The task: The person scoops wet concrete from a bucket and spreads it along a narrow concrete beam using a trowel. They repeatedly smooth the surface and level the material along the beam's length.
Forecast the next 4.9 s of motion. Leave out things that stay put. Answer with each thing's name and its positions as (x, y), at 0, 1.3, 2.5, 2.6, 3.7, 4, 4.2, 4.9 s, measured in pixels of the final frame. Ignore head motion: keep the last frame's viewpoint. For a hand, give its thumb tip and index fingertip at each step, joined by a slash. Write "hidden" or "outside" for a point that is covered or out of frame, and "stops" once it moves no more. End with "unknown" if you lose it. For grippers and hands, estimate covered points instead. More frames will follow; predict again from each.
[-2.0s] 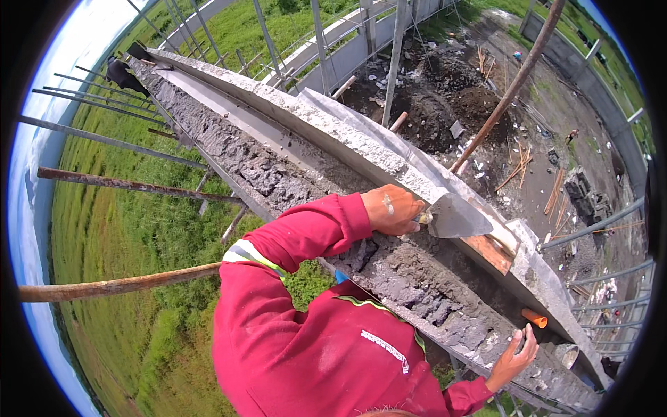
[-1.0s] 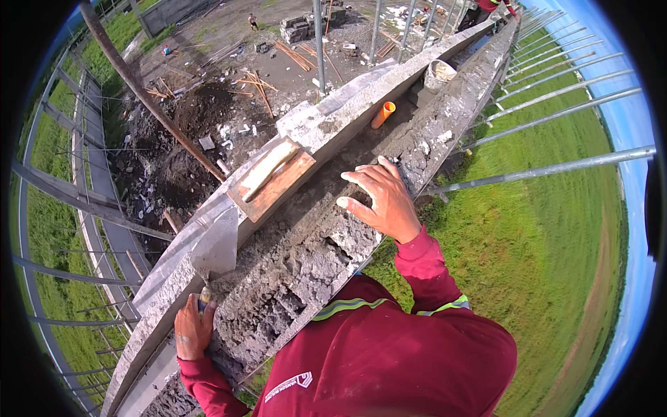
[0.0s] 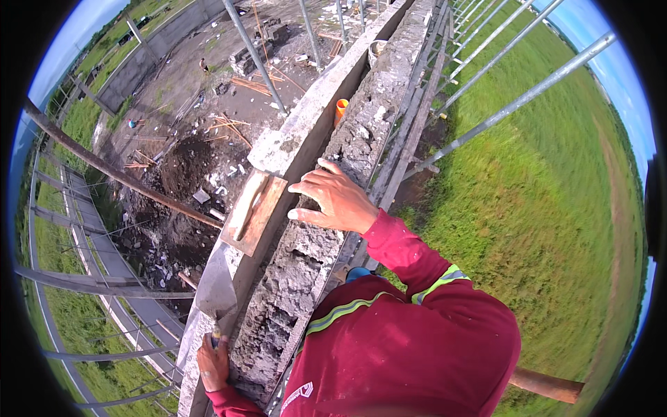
left hand: (222, 338)/(211, 336) (224, 338)/(206, 333) (233, 345)/(215, 342) (234, 346)/(217, 344) (236, 339)/(225, 340) (235, 332)/(224, 335) stops
right hand: (295, 216)/(298, 187) (298, 213)/(294, 186) (306, 206)/(307, 194) (306, 207)/(307, 194) (316, 197)/(314, 186) (322, 180)/(319, 172) (321, 179)/(319, 170) (333, 181)/(329, 167)

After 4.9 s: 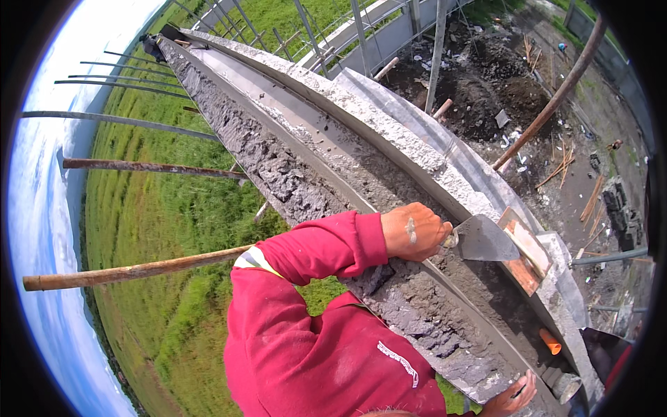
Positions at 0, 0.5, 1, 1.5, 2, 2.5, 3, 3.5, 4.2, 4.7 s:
steel trowel: (482, 240) (478, 236) (478, 234) (480, 233) (478, 233) (476, 233) (477, 226) (478, 226) (473, 231) (473, 230)
left hand: (436, 250)/(434, 230) (433, 245)/(431, 225) (443, 239)/(438, 220) (445, 236)/(440, 218) (443, 237)/(439, 216) (435, 236)/(431, 212) (440, 232)/(433, 213) (447, 228)/(447, 214) (443, 232)/(439, 218) (440, 235)/(435, 216)
right hand: (517, 382)/(527, 378) (515, 383)/(524, 380) (529, 368)/(536, 362) (531, 371)/(537, 363) (530, 372)/(536, 364) (525, 373)/(529, 367) (528, 371)/(532, 364) (532, 365)/(538, 357) (531, 371)/(536, 366) (532, 371)/(535, 364)

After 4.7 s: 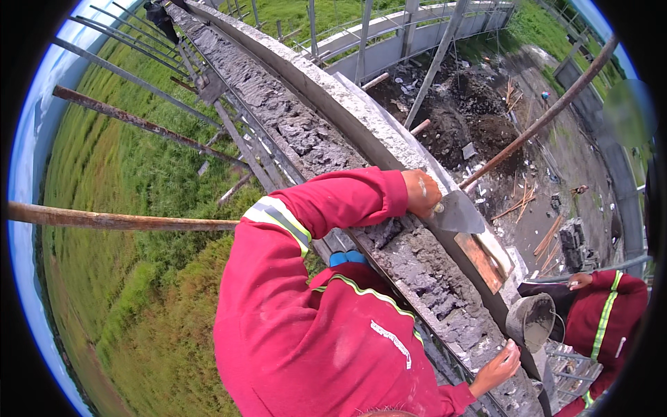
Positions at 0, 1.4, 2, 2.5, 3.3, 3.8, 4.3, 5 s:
steel trowel: (456, 214) (454, 214) (452, 211) (448, 207) (449, 204) (448, 206) (455, 197) (471, 163)
black bucket of wet concrete: (532, 322) (532, 322) (532, 322) (532, 322) (556, 318) (535, 307) (529, 288) (526, 301)
left hand: (428, 216)/(424, 200) (421, 211)/(420, 191) (414, 206)/(416, 184) (410, 202)/(413, 180) (411, 200)/(414, 178) (416, 202)/(415, 181) (422, 201)/(417, 183) (438, 178)/(427, 161)
right hand: (511, 346)/(511, 343) (503, 347)/(506, 344) (503, 343)/(512, 341) (502, 343)/(511, 341) (592, 344)/(588, 336) (590, 326)/(583, 323) (582, 305)/(573, 306) (576, 307)/(568, 307)

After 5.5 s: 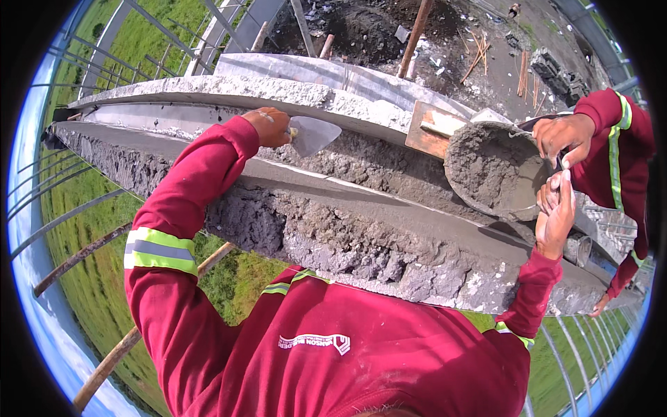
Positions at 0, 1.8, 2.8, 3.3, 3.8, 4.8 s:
black bucket of wet concrete: (497, 171) (379, 91) (188, 231) (137, 287) (193, 232) (193, 198)
left hand: (289, 138)/(281, 127) (119, 337)/(132, 351) (121, 325)/(128, 336) (122, 330)/(126, 337) (122, 336)/(126, 345) (136, 353)/(139, 363)
right hand: (567, 173)/(556, 182) (399, 24)/(408, 47) unknown

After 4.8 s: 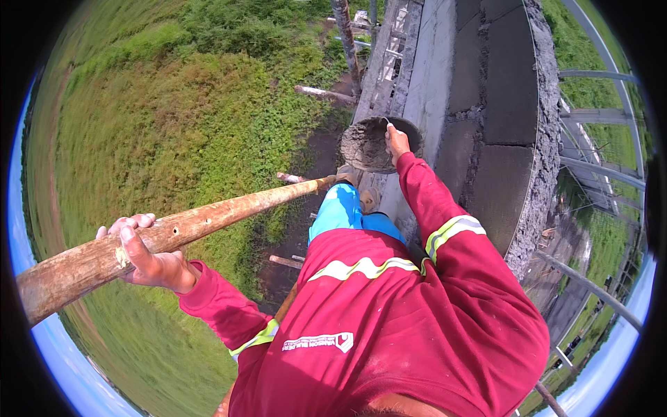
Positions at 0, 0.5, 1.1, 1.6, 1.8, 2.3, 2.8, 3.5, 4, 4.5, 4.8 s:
black bucket of wet concrete: (379, 145) (401, 99) (397, 97) (404, 93) (402, 81) (409, 41) (414, 25) (411, 19) (416, 17) (420, 15) (420, 4)
left hand: (122, 229)/(99, 225) (119, 241)/(98, 242) (105, 209)/(86, 300) unknown
right hand: (388, 123)/(387, 136) (413, 76)/(408, 87) (400, 77)/(394, 86) (401, 74)/(393, 85) (403, 66)/(395, 77) (413, 32)/(408, 42) (416, 14)/(413, 23) (412, 9)/(408, 17) (414, 8)/(410, 17) (420, 7)/(417, 17) outside/(421, 6)

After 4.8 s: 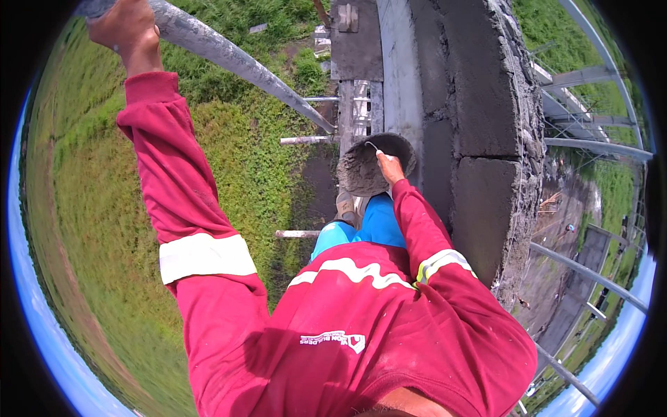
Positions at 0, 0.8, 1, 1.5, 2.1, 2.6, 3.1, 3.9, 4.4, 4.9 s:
black bucket of wet concrete: (376, 165) (366, 98) (365, 80) (364, 59) (361, 63) (364, 60) (364, 62) (359, 66) (357, 67) (353, 59)
left hand: outside (110, 20)/(106, 15) (73, 57)/(73, 58) (65, 67)/(59, 72) unknown
right hand: (378, 151)/(378, 166) (362, 88)/(367, 102) (361, 68)/(364, 82) (360, 50)/(364, 64) (358, 56)/(365, 68) (358, 54)/(362, 67) (359, 58)/(365, 69) (353, 64)/(360, 76) (350, 67)/(355, 77) (347, 60)/(355, 73)

